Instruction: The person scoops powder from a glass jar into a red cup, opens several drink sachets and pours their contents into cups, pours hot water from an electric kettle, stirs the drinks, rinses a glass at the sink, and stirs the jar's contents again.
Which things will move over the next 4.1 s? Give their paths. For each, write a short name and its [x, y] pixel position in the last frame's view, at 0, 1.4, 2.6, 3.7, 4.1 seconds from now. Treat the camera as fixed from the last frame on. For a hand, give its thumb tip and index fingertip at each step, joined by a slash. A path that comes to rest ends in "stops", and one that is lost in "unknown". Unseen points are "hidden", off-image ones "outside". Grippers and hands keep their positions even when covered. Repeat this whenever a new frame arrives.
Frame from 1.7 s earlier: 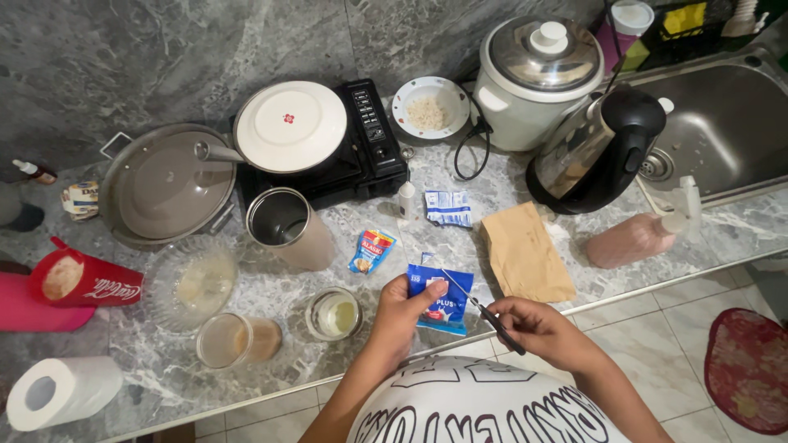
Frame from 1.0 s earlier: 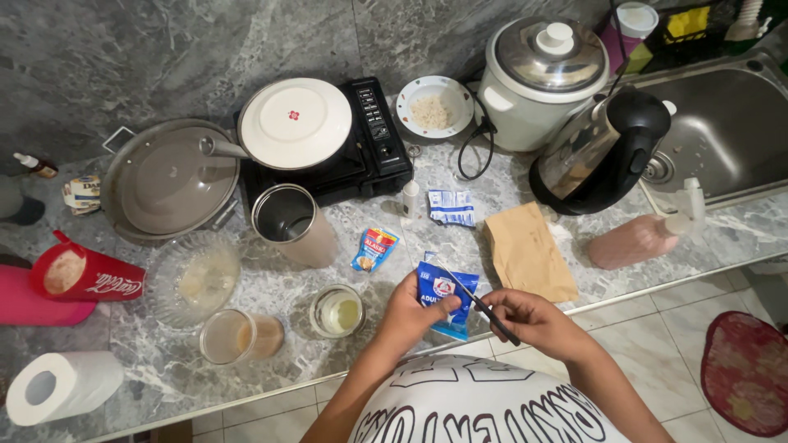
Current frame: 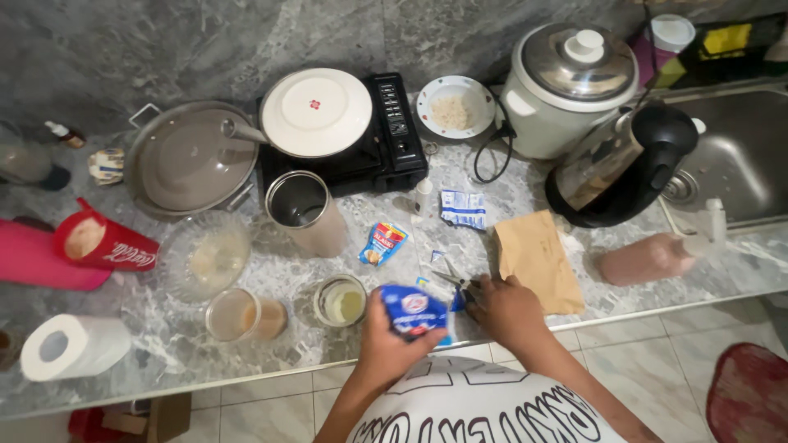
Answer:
blue powdered milk sachet: [416, 314] [351, 276] [336, 293] [341, 295] [344, 293]
black-handled scissors: [461, 284] [424, 300] stops
left hand: [441, 332]/[403, 292] [313, 283]/[322, 268] [306, 298]/[311, 288] [314, 301]/[312, 295] [317, 301]/[317, 295]
right hand: [468, 306]/[479, 273] [375, 281]/[378, 253] [366, 291]/[367, 285] stops

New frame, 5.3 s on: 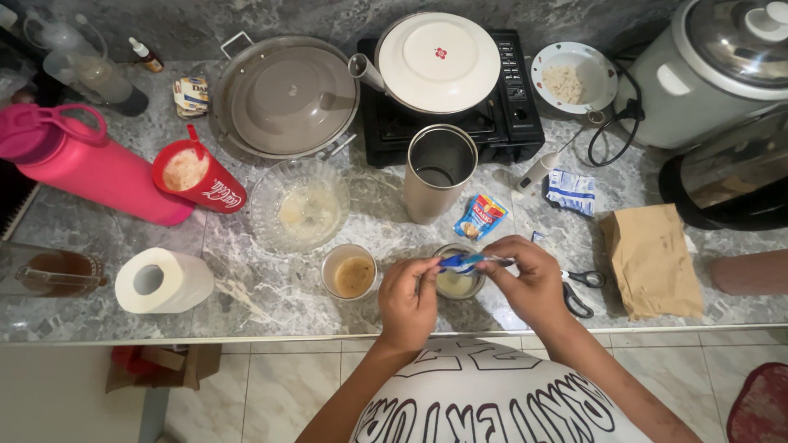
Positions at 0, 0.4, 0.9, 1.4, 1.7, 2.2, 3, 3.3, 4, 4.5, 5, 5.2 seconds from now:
right hand: [479, 265]/[482, 256] [476, 270]/[475, 260] [478, 268]/[476, 255] [479, 265]/[475, 255] [476, 266]/[473, 255] [488, 264]/[488, 252] [503, 252]/[504, 242] [488, 272]/[492, 243] [477, 274]/[482, 264] [474, 275]/[488, 265] [474, 276]/[478, 262] [475, 276]/[484, 264]

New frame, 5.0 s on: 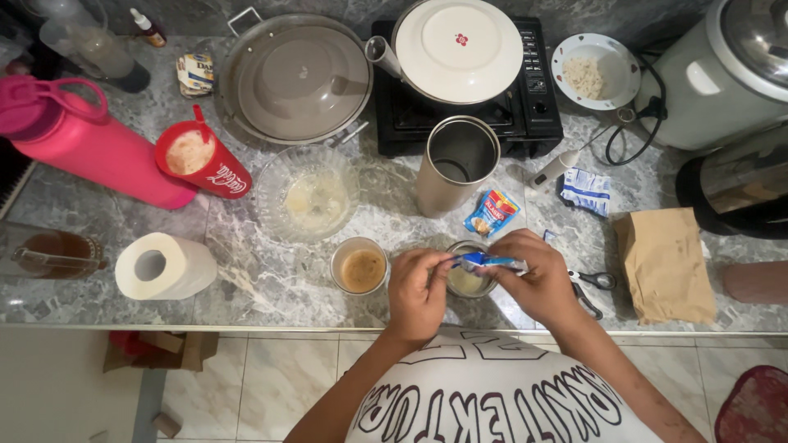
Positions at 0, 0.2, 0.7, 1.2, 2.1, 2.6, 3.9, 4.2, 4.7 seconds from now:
blue powdered milk sachet: [486, 262] [487, 264] [477, 252] [483, 256] [484, 262] [480, 254] [477, 258] [482, 259] [513, 235]
left hand: [449, 263]/[447, 256] [447, 263]/[445, 257] [440, 257]/[435, 253] [444, 258]/[440, 254] [448, 260]/[448, 252] [441, 259]/[438, 252] [449, 262]/[446, 254] [450, 263]/[449, 252] [455, 282]/[450, 255]
right hand: [488, 274]/[493, 260] [489, 274]/[500, 262] [519, 252]/[520, 241] [494, 265]/[508, 258] [491, 275]/[487, 260] [489, 278]/[492, 241] [482, 270]/[495, 259] [477, 273]/[497, 266] [525, 234]/[521, 245]

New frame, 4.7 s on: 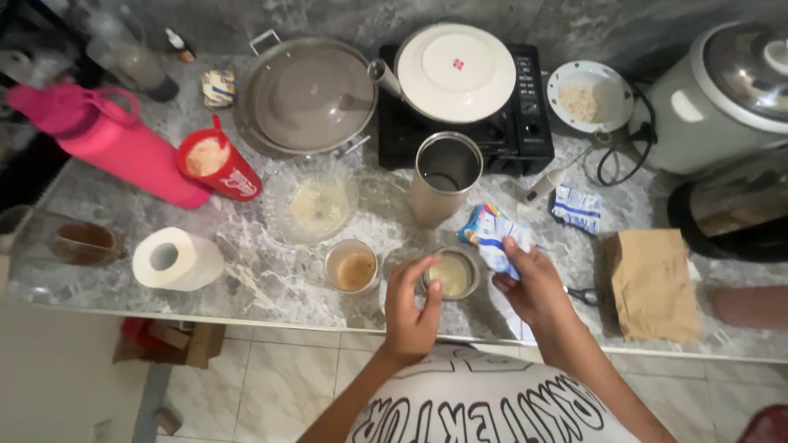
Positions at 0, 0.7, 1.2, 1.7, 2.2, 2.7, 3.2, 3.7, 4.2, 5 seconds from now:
blue powdered milk sachet: [499, 241] [519, 229] stops
clear ribbed glass bowl: [311, 202] [311, 202] [289, 207] [269, 204] [275, 201] [269, 208] [262, 217] [280, 221] [270, 223] [258, 195]
left hand: [436, 284]/[432, 259] [264, 264]/[246, 255] [287, 238]/[290, 228] [267, 244]/[274, 233] [274, 244]/[281, 237] [274, 247]/[281, 240] [276, 254]/[278, 239] [286, 265]/[286, 251] [272, 264]/[272, 241] [261, 236]/[267, 230]
right hand: [509, 240]/[506, 251] [536, 265]/[562, 243] [295, 231]/[283, 200] [285, 250]/[273, 230] [291, 249]/[295, 245] [294, 251]/[293, 242] [268, 225]/[265, 220] [320, 272]/[286, 266] [263, 229]/[255, 211] [256, 243]/[261, 239]

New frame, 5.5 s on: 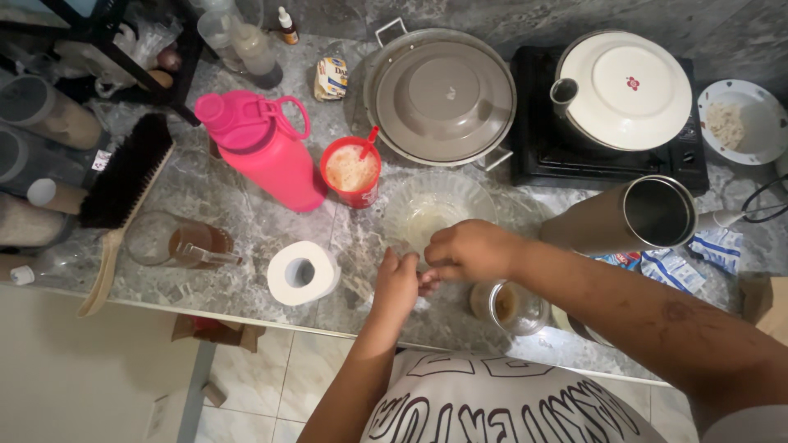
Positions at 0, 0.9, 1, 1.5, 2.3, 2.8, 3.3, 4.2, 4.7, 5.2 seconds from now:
clear ribbed glass bowl: [437, 219] [456, 236] [454, 238] [452, 243] [445, 221] [443, 220] [444, 225] [460, 236] [460, 235] [455, 230]
left hand: [413, 255]/[414, 250] [429, 270]/[428, 254] [430, 271]/[429, 254] [425, 277]/[422, 257] [416, 260]/[409, 248] [414, 255]/[414, 246] [417, 261]/[416, 246] [430, 270]/[427, 251] [429, 271]/[425, 248] [422, 269]/[417, 247]
right hand: [431, 281]/[444, 267] [513, 324]/[500, 310] [519, 327]/[501, 307] [541, 314]/[510, 310] [433, 266]/[432, 259] [431, 280]/[442, 270] [427, 258]/[452, 262] [540, 278]/[540, 296] [479, 256]/[472, 243] [442, 272]/[444, 268]

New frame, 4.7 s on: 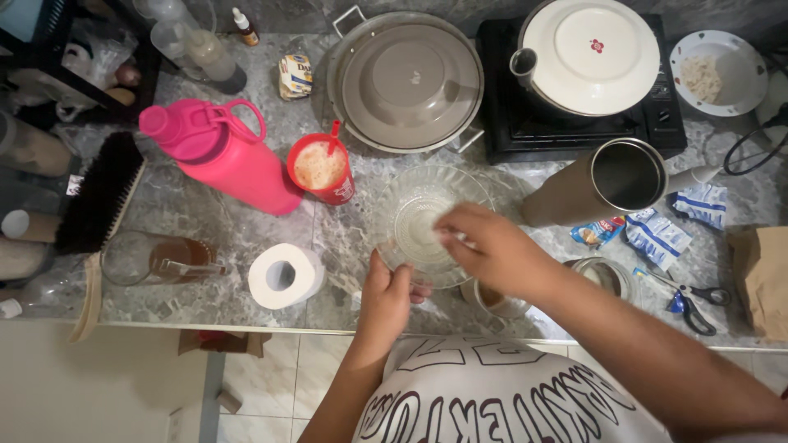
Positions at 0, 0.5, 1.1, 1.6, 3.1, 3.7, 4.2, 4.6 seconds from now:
clear ribbed glass bowl: [433, 225] [428, 221] [426, 221] [417, 219] outside outside outside outside
left hand: [406, 265]/[400, 242] [399, 264]/[393, 243] [395, 260]/[393, 249] [391, 256]/[388, 238] [751, 358]/[738, 332] outside outside outside
right hand: [448, 246]/[441, 233] [419, 265]/[421, 260] [409, 283]/[420, 273] [483, 251]/[493, 275] outside outside outside outside

